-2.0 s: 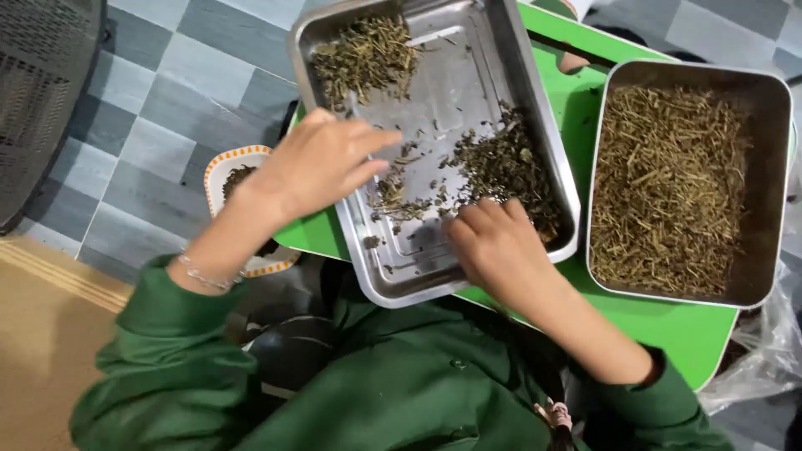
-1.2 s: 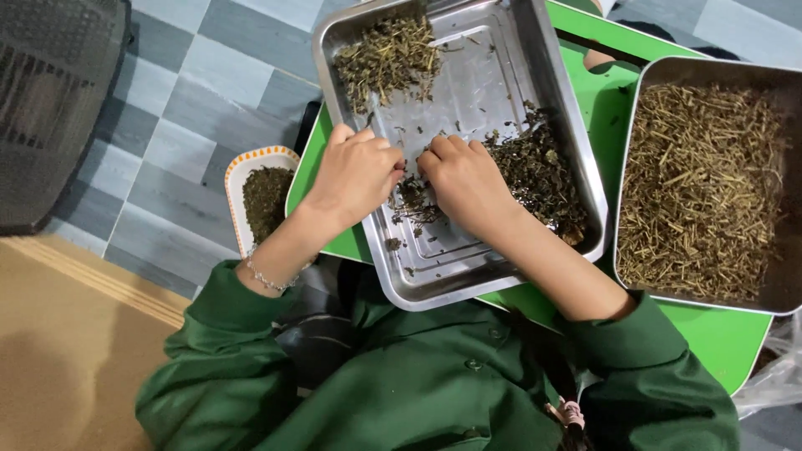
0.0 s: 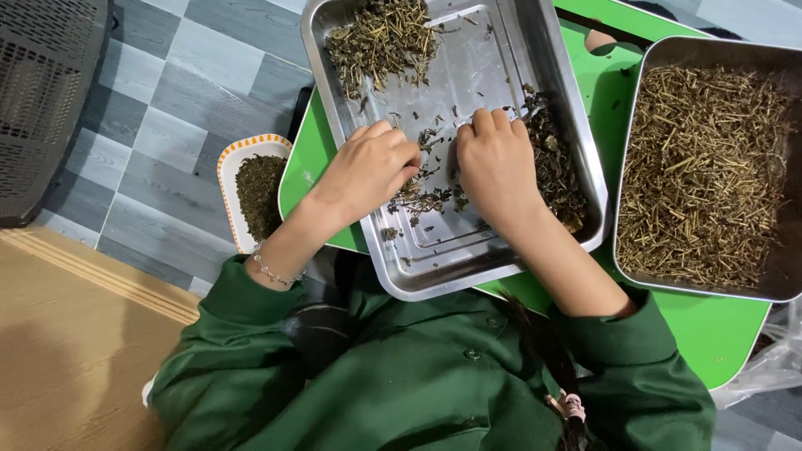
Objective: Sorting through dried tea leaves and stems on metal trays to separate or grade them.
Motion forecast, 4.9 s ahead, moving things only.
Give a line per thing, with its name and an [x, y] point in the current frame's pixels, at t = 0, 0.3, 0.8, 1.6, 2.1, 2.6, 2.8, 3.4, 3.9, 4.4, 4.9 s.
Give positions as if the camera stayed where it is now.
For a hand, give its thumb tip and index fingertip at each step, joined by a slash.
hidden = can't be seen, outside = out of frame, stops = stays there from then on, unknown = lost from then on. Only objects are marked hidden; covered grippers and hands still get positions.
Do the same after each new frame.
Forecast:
thin dried tea stem: hidden [459, 136] [482, 152] [684, 162] hidden hidden hidden hidden hidden hidden hidden
left hand: [417, 171]/[410, 169] [417, 168]/[412, 168] [465, 184]/[467, 182] [542, 166]/[550, 164] unknown
right hand: [471, 144]/[470, 138] [462, 139]/[461, 140] [483, 142]/[478, 147] [701, 161]/[696, 157] [561, 326]/[556, 318] [498, 327]/[485, 318] [505, 326]/[492, 320] [446, 172]/[440, 176] [447, 160]/[450, 163] [448, 155]/[440, 146] [440, 165]/[439, 161]

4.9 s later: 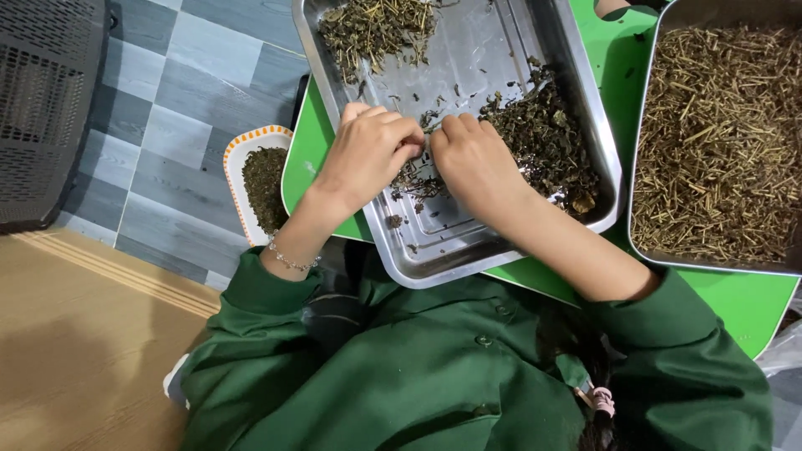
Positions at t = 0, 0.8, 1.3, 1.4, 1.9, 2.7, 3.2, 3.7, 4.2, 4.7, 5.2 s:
left hand: [419, 150]/[418, 146] [393, 136]/[404, 150] [411, 125]/[408, 139] [412, 127]/[412, 132] [418, 129]/[426, 120] [401, 107]/[408, 116] [440, 127]/[438, 131] [685, 173]/[717, 160] [521, 155]/[522, 124] [410, 201]/[403, 198] [412, 191]/[406, 190]
right hand: [444, 149]/[443, 144] [698, 144]/[695, 136] [487, 140]/[487, 133] [465, 144]/[453, 135] [452, 161]/[450, 156] [431, 195]/[437, 188] [533, 180]/[531, 170] [763, 201]/[770, 210] [627, 200]/[630, 199] [440, 191]/[447, 188] [435, 189]/[441, 190]

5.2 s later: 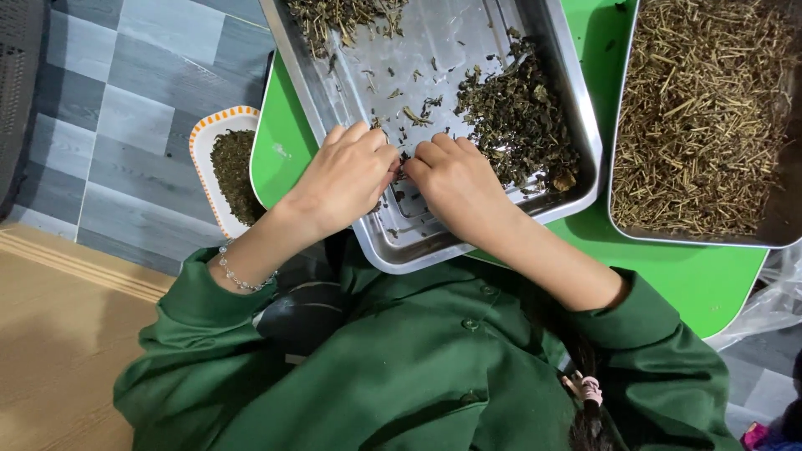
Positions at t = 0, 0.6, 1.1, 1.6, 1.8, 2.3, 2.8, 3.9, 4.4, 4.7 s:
thin dried tea stem: hidden [457, 157] [681, 108] hidden hidden hidden hidden hidden hidden hidden
left hand: [390, 172]/[384, 172] [398, 173]/[400, 167] [422, 157]/[418, 156] [408, 154]/[407, 159] [417, 143]/[409, 147] [404, 124]/[400, 124] [527, 112]/[522, 113] [389, 163]/[381, 158] [386, 161]/[382, 162] [384, 154]/[380, 155]
right hand: [414, 170]/[420, 170] [467, 158]/[468, 155] [694, 115]/[688, 115] [448, 157]/[450, 154] [452, 150]/[457, 146] [435, 152]/[447, 149] [686, 124]/[689, 127] [442, 159]/[445, 162] [481, 154]/[477, 163] [714, 133]/[716, 131]

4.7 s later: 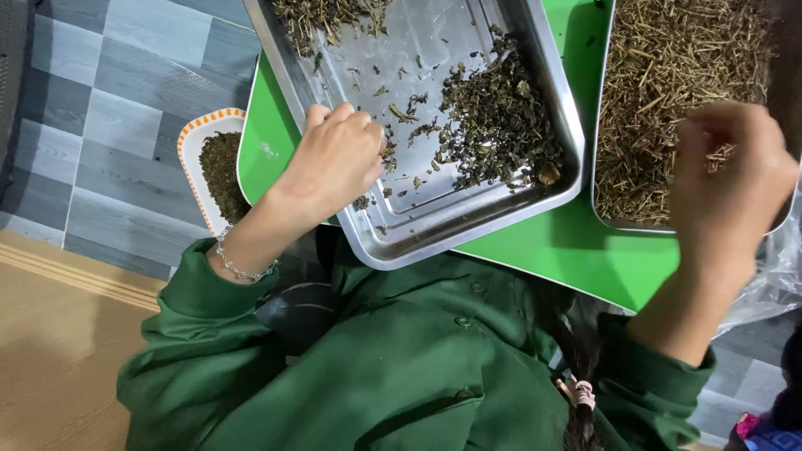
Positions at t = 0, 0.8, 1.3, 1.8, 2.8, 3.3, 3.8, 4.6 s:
small bunch of dried tea stems: hidden hidden hidden [373, 131] [322, 115] [325, 125] stops
left hand: [371, 152]/[367, 153] [365, 125]/[365, 131] [373, 133]/[379, 104] [359, 117]/[388, 105] [299, 94]/[343, 74] [308, 99]/[339, 86] [313, 101]/[339, 90] [318, 105]/[345, 95]
right hand: [688, 125]/[690, 123] [399, 164]/[403, 158] [422, 151]/[422, 151] [383, 147]/[388, 141] [397, 129]/[399, 123] [395, 124]/[408, 127] [399, 123]/[412, 128] [405, 166]/[415, 164]

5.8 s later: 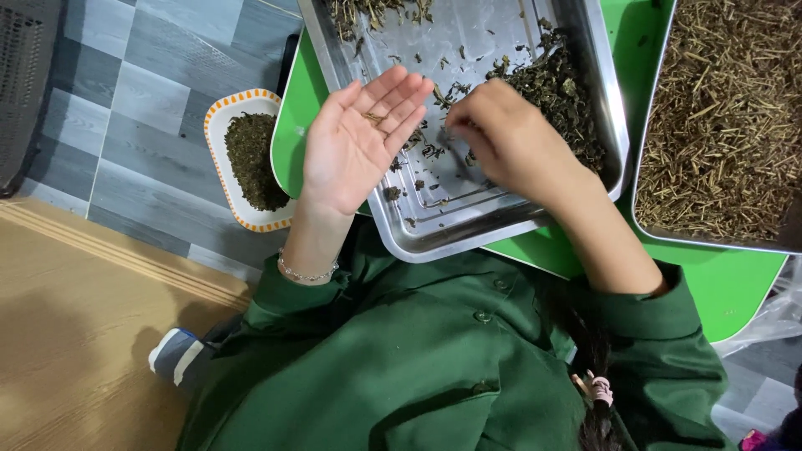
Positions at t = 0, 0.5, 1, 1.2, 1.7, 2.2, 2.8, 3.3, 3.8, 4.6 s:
small bunch of dried tea stems: [373, 119] [373, 119] [376, 119] [382, 121] [414, 138] [393, 128] [382, 120] [357, 117] [364, 118] [364, 120]
left hand: [358, 84]/[403, 72] [357, 84]/[403, 73] [361, 85]/[407, 75] [369, 87]/[416, 75] [406, 108]/[447, 95] [381, 93]/[428, 79] [368, 86]/[417, 71] [341, 83]/[389, 66] [347, 83]/[393, 69] [349, 86]/[395, 72]
right hand: [454, 129]/[454, 126] [447, 131]/[451, 127] [450, 139]/[449, 135] [457, 128]/[452, 130] [445, 123]/[436, 117] [438, 161]/[438, 157] [434, 193]/[439, 189] [425, 104]/[439, 103] [426, 129]/[438, 120] [442, 125]/[446, 127]

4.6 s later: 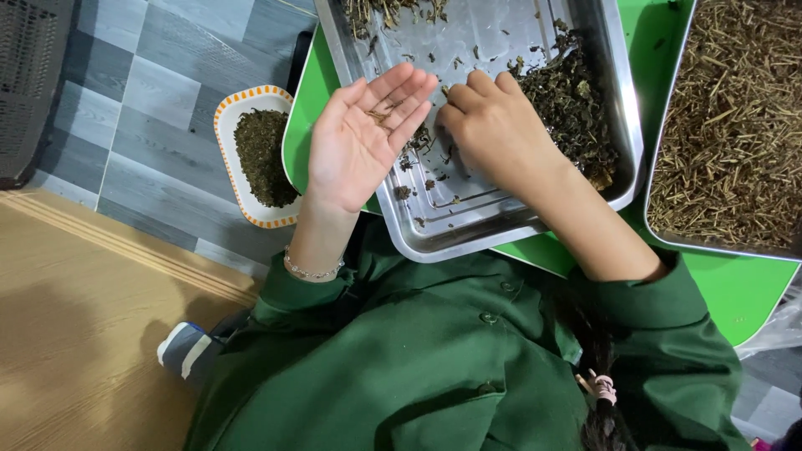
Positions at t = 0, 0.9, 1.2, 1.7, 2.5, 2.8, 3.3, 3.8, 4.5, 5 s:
small bunch of dried tea stems: [378, 118] [378, 116] [379, 117] [408, 126] [380, 114] [378, 112] [380, 113] [380, 111] [414, 131] [372, 106]
short dried tea stem: hidden hidden hidden hidden hidden hidden hidden [439, 125] [453, 118] [454, 112]
left hand: [364, 83]/[411, 70] [365, 80]/[412, 68] [366, 81]/[413, 68] [394, 93]/[438, 79] [364, 82]/[406, 69] [360, 82]/[403, 68] [360, 82]/[403, 70] [361, 80]/[402, 67] [400, 97]/[445, 84] [348, 79]/[394, 55]
right hand: [455, 124]/[458, 126] [477, 94]/[475, 91] [475, 126]/[461, 123] [432, 118]/[423, 106] [436, 127]/[454, 130] [428, 150]/[440, 127] [429, 140]/[435, 131] [446, 122]/[445, 122] [453, 127]/[461, 113] [463, 111]/[449, 98]

